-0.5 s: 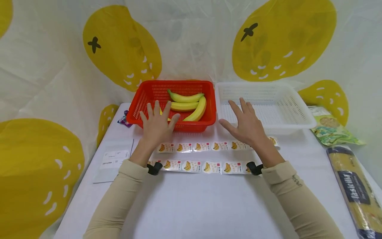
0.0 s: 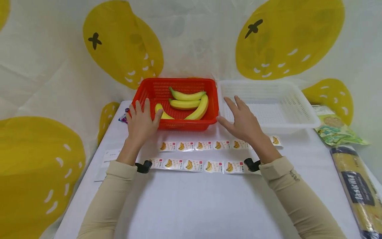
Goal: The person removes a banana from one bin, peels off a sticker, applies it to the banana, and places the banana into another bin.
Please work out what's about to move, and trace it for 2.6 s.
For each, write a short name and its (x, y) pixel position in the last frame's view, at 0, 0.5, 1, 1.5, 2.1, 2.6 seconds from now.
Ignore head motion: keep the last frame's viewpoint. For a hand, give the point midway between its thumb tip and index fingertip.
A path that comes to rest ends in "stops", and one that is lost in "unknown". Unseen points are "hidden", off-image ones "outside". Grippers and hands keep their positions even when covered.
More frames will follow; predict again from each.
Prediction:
left hand: (157, 106) (139, 108) (135, 113) stops
right hand: (226, 109) (216, 107) (201, 107) (189, 105) (175, 108) (171, 109)

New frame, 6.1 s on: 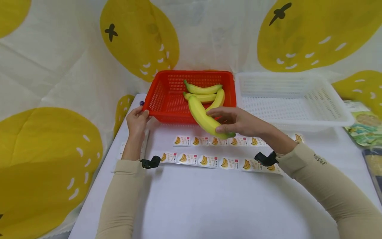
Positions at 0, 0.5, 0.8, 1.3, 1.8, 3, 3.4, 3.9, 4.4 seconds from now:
yellow banana: hidden (211, 148) (212, 161) (210, 181) stops
strip of banana stickers: (224, 163) (224, 163) (224, 163) (224, 163) (224, 163) (224, 163) (220, 161) (219, 160) (222, 154)
single banana sticker: (168, 157) (168, 157) (168, 157) (168, 157) (168, 157) (168, 157) (170, 155) (171, 152) (175, 141)

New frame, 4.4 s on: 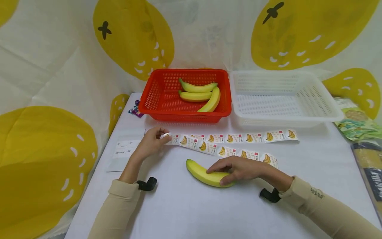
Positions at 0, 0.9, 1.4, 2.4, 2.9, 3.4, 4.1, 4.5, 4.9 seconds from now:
strip of banana stickers: (218, 150) (230, 149) (231, 150) (231, 151) (231, 152) (231, 151) (231, 152) stops
single banana sticker: (172, 139) (191, 135) (191, 135) (192, 136) (192, 137) (192, 137) (191, 136) (193, 132) (197, 124)
left hand: (174, 137) (196, 131) (196, 131) (188, 129) (189, 133) (191, 132) (189, 133) (187, 135) (184, 136)
right hand: (217, 179) (195, 128) (194, 130) (195, 133) (195, 134) (196, 134) (197, 132) (201, 127) (207, 121)

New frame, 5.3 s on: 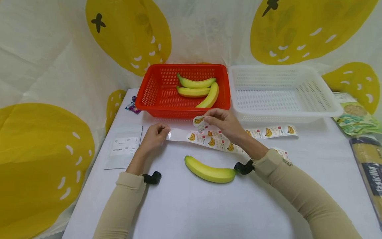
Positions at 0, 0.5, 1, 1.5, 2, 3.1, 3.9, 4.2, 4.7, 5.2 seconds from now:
single banana sticker: (200, 123) (206, 129) (207, 131) (205, 134) (205, 138) (210, 141) (211, 166) (211, 166) (209, 166) (209, 170)
left hand: (172, 131) (169, 132) (171, 130) (194, 124) (204, 133) (208, 140) (207, 164) (206, 166) (208, 165) (209, 170)
right hand: (209, 119) (213, 123) (214, 124) (211, 126) (210, 131) (223, 149) (222, 171) (222, 172) (219, 169) (218, 173)

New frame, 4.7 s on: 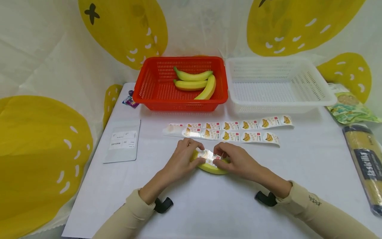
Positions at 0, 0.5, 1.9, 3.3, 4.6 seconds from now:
yellow banana: (211, 166) (211, 166) (211, 166) (211, 166) (228, 142)
single banana sticker: (208, 157) (209, 162) (209, 159) (210, 160) (225, 137)
left hand: (207, 156) (208, 161) (206, 156) (200, 153) (214, 132)
right hand: (218, 160) (217, 164) (219, 165) (294, 99) (342, 99)

